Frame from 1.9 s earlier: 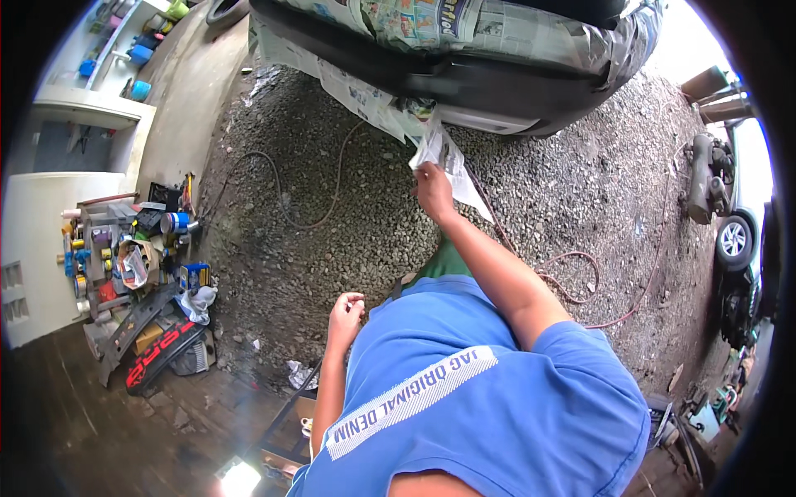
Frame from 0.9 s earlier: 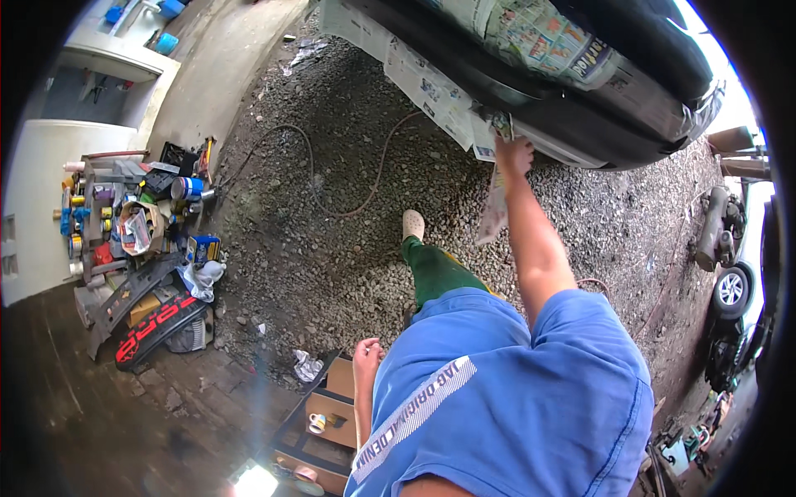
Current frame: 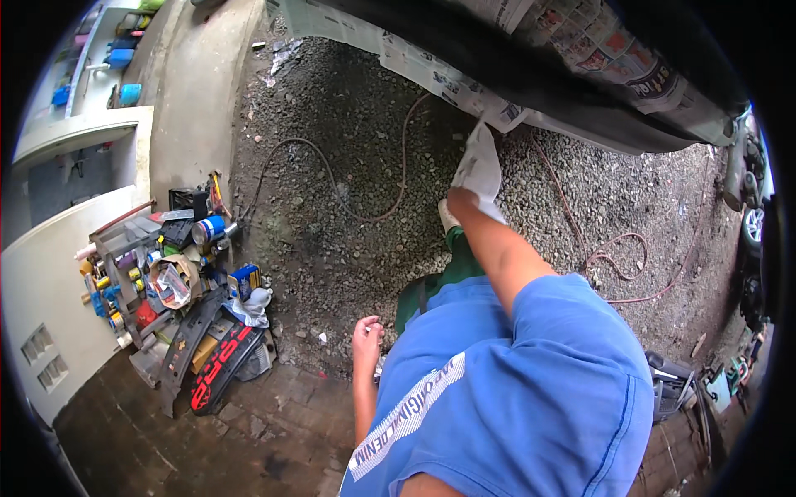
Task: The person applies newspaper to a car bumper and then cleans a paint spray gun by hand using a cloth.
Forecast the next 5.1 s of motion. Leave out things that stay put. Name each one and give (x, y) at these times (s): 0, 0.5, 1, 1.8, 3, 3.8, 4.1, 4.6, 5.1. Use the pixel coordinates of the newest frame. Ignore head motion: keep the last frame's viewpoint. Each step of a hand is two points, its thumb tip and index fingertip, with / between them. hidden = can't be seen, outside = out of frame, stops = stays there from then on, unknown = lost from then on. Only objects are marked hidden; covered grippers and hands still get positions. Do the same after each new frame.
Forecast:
small newspaper sheet: (480, 168) (413, 239) (364, 290) (336, 296) (318, 333) (236, 327) (274, 310) (251, 306) (220, 332)
left hand: (378, 325)/(377, 318) (367, 278)/(375, 257) (330, 213)/(335, 187) (306, 283)/(311, 261) (310, 375)/(293, 319) (209, 318)/(221, 312) (244, 313)/(260, 291) (255, 324)/(256, 310) (229, 341)/(230, 340)
right hand: (451, 199)/(453, 199) (422, 283)/(422, 279) (393, 339)/(391, 331) (360, 336)/(373, 319) (330, 327)/(330, 304) (267, 339)/(260, 301) (287, 325)/(279, 302) (258, 302)/(261, 298) (259, 285)/(259, 270)

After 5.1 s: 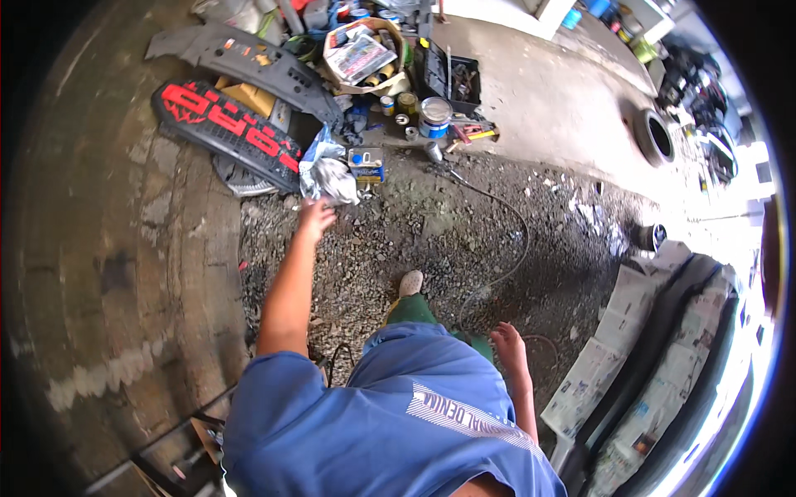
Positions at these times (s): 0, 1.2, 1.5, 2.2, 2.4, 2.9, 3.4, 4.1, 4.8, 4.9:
long taped newspaper strip: (626, 308) (626, 308) (626, 308) (626, 308) (626, 308) (626, 308) (626, 308) (626, 308) (614, 272) (611, 272)
left hand: (322, 200)/(322, 201) (477, 297)/(476, 299) (513, 314)/(511, 316) (589, 347)/(583, 347) (588, 337)/(586, 340) (606, 318)/(601, 321) (611, 213)/(612, 221) (665, 214)/(662, 215) (668, 246)/(667, 250) (665, 245)/(663, 249)
right hand: (494, 335)/(501, 324) (488, 338)/(494, 333) (514, 340)/(517, 334) (540, 393)/(536, 393) (521, 385)/(517, 388) (523, 373)/(521, 375) (597, 309)/(593, 311) (613, 277)/(607, 280) (643, 237)/(637, 239) (645, 228)/(639, 230)

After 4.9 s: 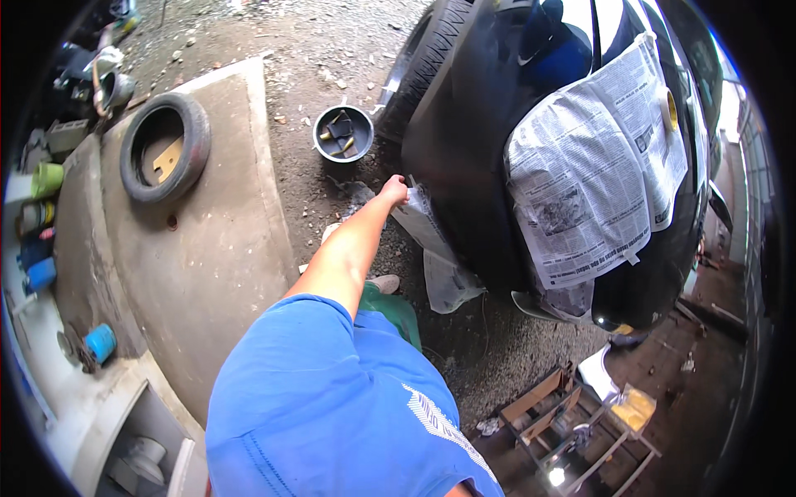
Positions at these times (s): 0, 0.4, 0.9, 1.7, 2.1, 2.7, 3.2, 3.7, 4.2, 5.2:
long taped newspaper strip: (430, 239) (431, 255) (440, 256) (412, 291) (410, 312) (386, 298) (408, 331) (428, 337) (426, 352) (426, 410)
large newspaper sheet with taped edge: (542, 302) (542, 302) (542, 302) (542, 302) (542, 302) (542, 302) (542, 302) (542, 302) (539, 305) (515, 425)
left hand: (403, 189)/(404, 177) (411, 189)/(411, 192) (418, 199)/(412, 197) (389, 336)/(400, 336) (396, 359)/(397, 338) (391, 359)/(390, 346) (422, 371)/(421, 360) (503, 347)/(500, 330) (503, 315)/(500, 305) (496, 438)/(496, 433)
right hand: (442, 392)/(442, 389) (426, 396)/(426, 394) (414, 391)/(415, 389) (422, 305)/(436, 312) (428, 347)/(434, 346) (417, 359)/(414, 356) (415, 397)/(412, 394) (413, 411)/(410, 409) (417, 430)/(413, 429) (401, 458)/(398, 455)

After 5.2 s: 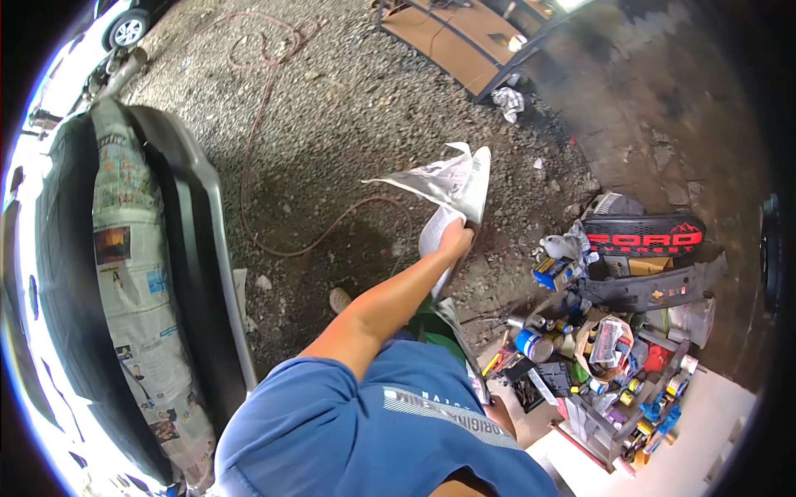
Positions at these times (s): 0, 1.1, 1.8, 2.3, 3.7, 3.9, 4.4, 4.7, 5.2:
long taped newspaper strip: (450, 317) (473, 230) (590, 248) (605, 252) (562, 261) (572, 255) (556, 272) (589, 267) (614, 262)
large newspaper sheet with taped edge: (442, 184) (485, 180) (508, 210) (549, 236) (496, 165) (473, 173) (462, 175) (449, 165) (457, 173)
left hand: (471, 233)/(463, 226) (532, 241)/(523, 232) (515, 248)/(511, 233) (540, 250)/(548, 240) (455, 126)/(455, 125) (443, 117)/(439, 118) (434, 134)/(432, 133) (448, 143)/(446, 144) (472, 159)/(462, 151)
right hand: (482, 407)/(486, 399) (532, 222)/(532, 219) (556, 267)/(552, 261) (573, 276)/(573, 274) (588, 268)/(591, 264) (584, 282)/(583, 283) (566, 305)/(565, 305) (592, 297)/(597, 296) (653, 276)/(643, 288)

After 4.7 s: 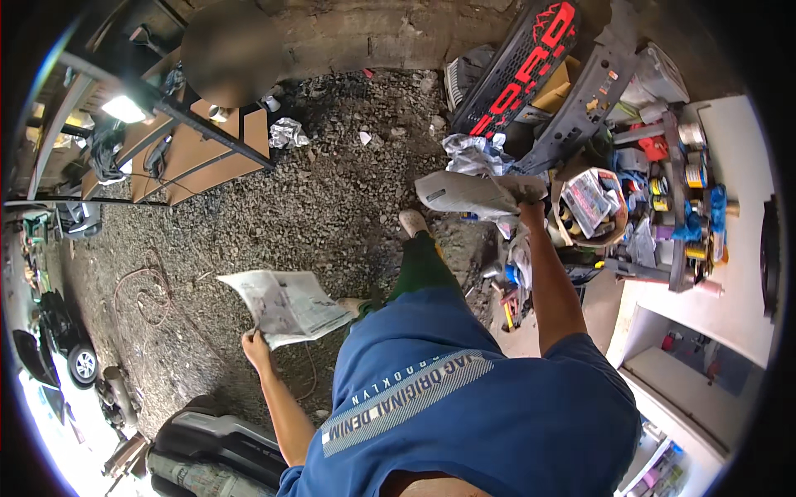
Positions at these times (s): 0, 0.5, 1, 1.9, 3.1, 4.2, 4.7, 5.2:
long taped newspaper strip: (483, 199) (508, 149) (477, 130) hidden hidden hidden hidden hidden
large newspaper sheet with taped edge: (286, 304) (293, 311) (305, 292) (313, 400) (289, 450) (312, 440) (317, 449) (320, 451)
left hand: (256, 332)/(257, 332) (264, 358)/(256, 359) (280, 342)/(277, 348) (370, 425)/(368, 425) (318, 462)/(317, 461) (351, 455)/(349, 456) (351, 471)/(353, 471) (354, 475)/(353, 476)
right hand: (519, 211)/(524, 202) (564, 104)/(569, 123) (428, 184)/(422, 174) (288, 373)/(286, 374) (264, 445)/(265, 446) (273, 434)/(273, 432) (263, 437)/(262, 436) (266, 441)/(263, 438)

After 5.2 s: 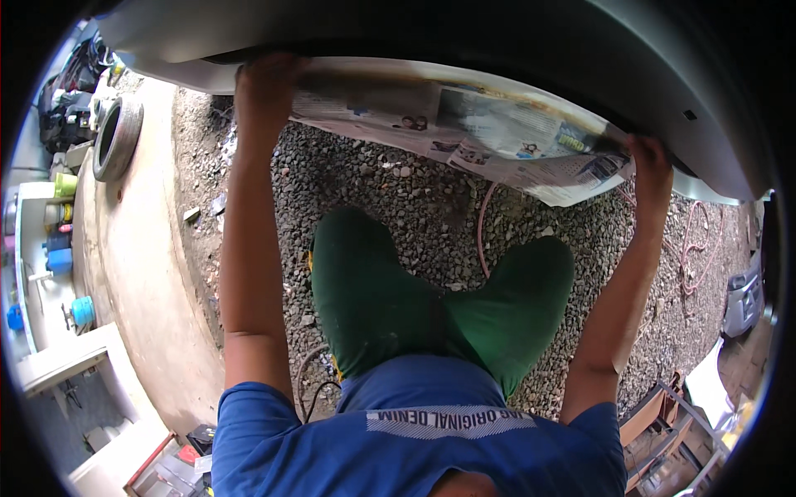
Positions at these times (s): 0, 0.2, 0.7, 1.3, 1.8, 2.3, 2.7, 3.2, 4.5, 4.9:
large newspaper sheet with taped edge: (454, 130) (450, 131) (450, 136) (452, 135) (456, 134) (468, 137) (459, 133) (442, 139) (446, 131) (440, 139)
left hand: (291, 72)/(295, 62) (307, 65)/(302, 60) (311, 63)/(304, 59) (305, 61)/(278, 51) (431, 143)/(446, 89) (521, 170)/(542, 115) (585, 191)/(597, 142) (577, 185)/(587, 138) (287, 99)/(259, 69) (454, 248)/(456, 223)
right hand: (632, 139)/(634, 140) (630, 141)/(631, 140) (625, 146)/(627, 145) (625, 140)/(628, 143) (619, 136)/(623, 140) (622, 136)/(626, 138) (624, 135)/(627, 136) (640, 151)/(649, 141) (458, 209)/(450, 184) (433, 278)/(431, 265)

